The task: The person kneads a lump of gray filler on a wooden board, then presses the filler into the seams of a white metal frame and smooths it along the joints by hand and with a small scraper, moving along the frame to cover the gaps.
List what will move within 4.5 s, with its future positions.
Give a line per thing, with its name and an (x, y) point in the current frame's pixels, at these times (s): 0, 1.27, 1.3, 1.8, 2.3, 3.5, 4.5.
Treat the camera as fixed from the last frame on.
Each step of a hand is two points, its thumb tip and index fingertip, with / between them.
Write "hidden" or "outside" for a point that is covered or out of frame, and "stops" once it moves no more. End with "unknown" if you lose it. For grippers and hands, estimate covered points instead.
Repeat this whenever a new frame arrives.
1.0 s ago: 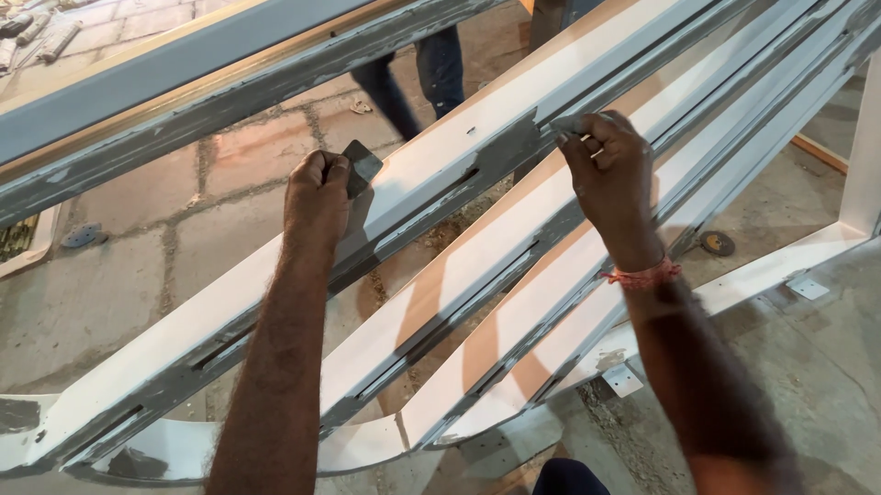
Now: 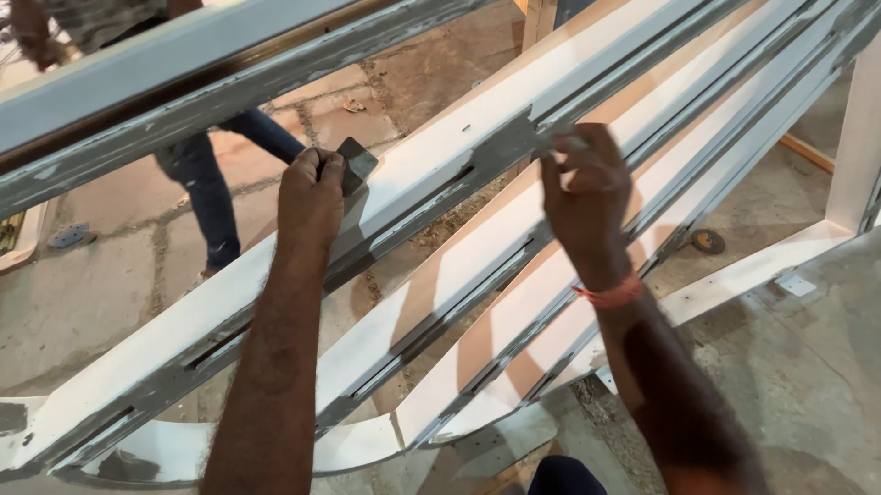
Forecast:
small lump of gray filler: (564, 143) (557, 170) (556, 170) (553, 183) (563, 181) (570, 158) (631, 172)
right hand: (542, 146)/(543, 150) (567, 184)/(563, 172) (568, 183)/(565, 171) (562, 197)/(559, 190) (566, 193)/(563, 191) (578, 171)/(575, 162) (630, 165)/(621, 162)

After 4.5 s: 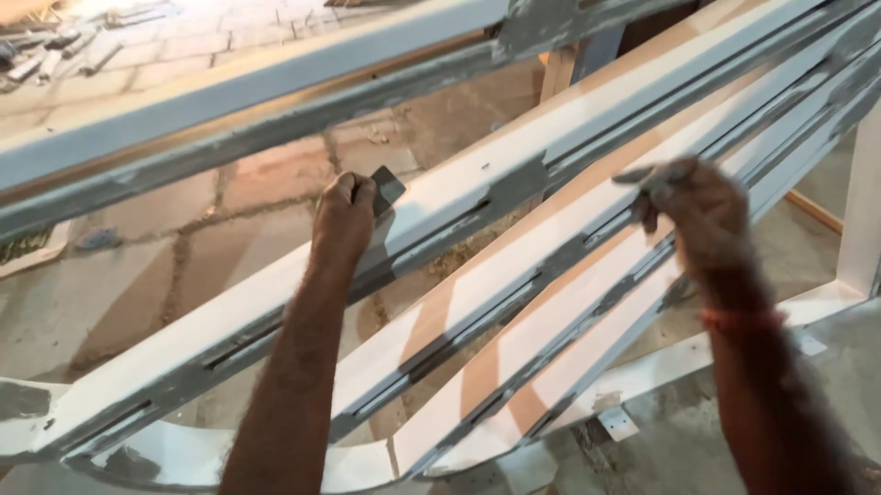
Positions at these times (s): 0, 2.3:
small dark metal scraper: (387, 188) (368, 190)
small lump of gray filler: (643, 206) outside
left hand: (369, 181)/(370, 186) (352, 181)/(351, 185)
right hand: (643, 200)/(634, 197) outside/(528, 490)

